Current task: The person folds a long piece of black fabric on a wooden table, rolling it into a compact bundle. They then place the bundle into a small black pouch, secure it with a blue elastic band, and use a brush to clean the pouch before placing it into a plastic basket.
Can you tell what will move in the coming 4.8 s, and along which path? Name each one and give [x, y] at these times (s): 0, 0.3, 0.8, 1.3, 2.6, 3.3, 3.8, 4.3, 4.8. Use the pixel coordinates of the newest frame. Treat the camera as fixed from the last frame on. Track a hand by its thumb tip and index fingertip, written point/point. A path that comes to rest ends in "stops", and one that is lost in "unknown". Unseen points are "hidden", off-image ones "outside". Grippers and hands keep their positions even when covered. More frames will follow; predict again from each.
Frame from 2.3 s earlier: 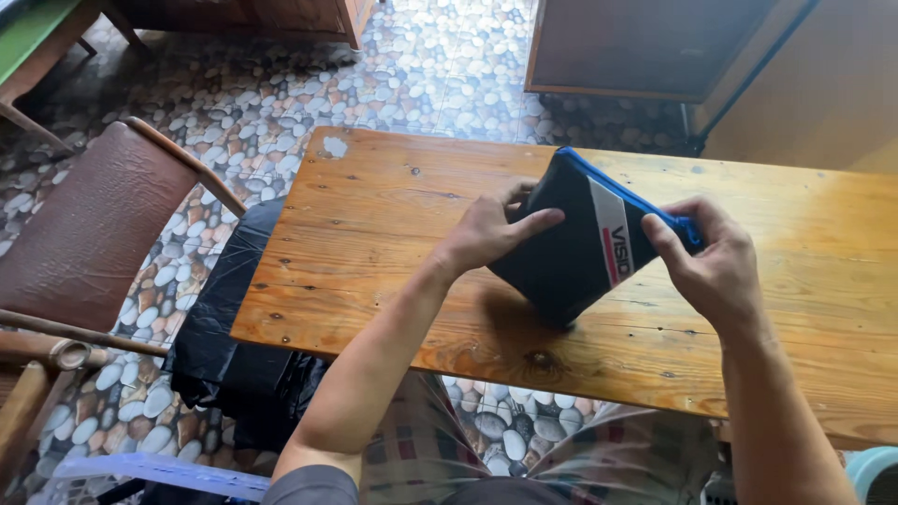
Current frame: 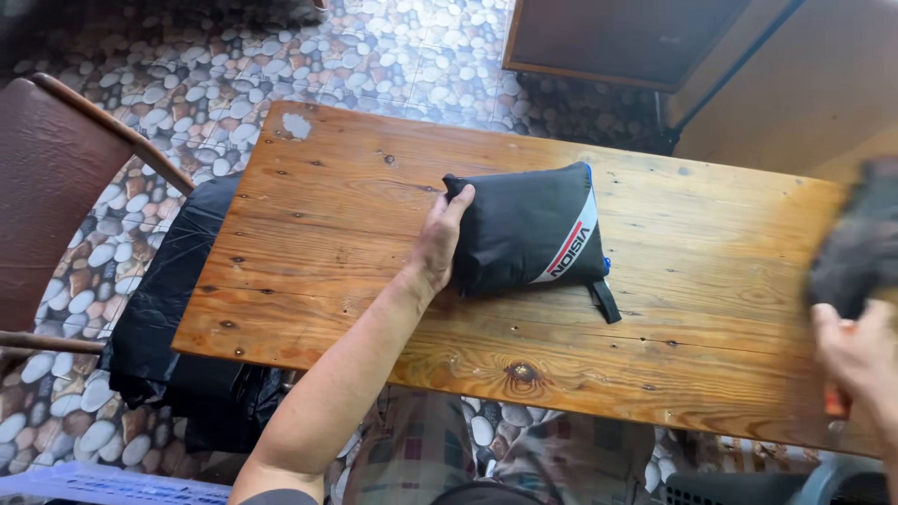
black Vision pouch with blue zipper: [526, 229] [524, 232] [537, 228] [556, 262] [565, 201] [650, 249] [677, 276] [690, 293] [739, 312]
feather duster with orange handle: [856, 267] [569, 285] [579, 305] [651, 317] [889, 234] [884, 272] stops
left hand: [470, 186]/[481, 188] [429, 178]/[484, 173] [492, 204]/[476, 194] [523, 275]/[547, 287] [522, 214]/[521, 190] [605, 213]/[600, 223] [627, 231]/[622, 236] [655, 248]/[650, 259] [699, 260]/[684, 273]
right hand: [821, 309]/[850, 317] [639, 399]/[632, 342] [659, 425]/[654, 366] [750, 426]/[732, 362] [816, 294]/[860, 269] [774, 305]/[752, 280] [780, 349]/[781, 315] [810, 351]/[807, 338] [863, 384]/[853, 370]

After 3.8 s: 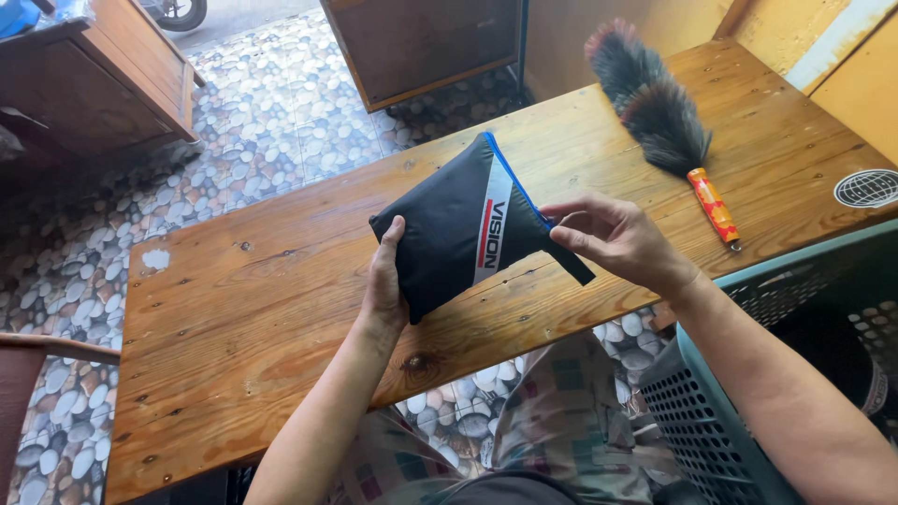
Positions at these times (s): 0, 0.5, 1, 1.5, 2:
black Vision pouch with blue zipper: [460, 224] [479, 232] [506, 228] [733, 249] outside
left hand: [402, 211]/[422, 214] [424, 213]/[445, 221] [451, 206]/[466, 219] [661, 242]/[658, 234] [888, 421]/[842, 387]
right hand: [552, 239]/[541, 213] [583, 228]/[581, 218] [614, 233]/[606, 226] [829, 252]/[801, 202] outside

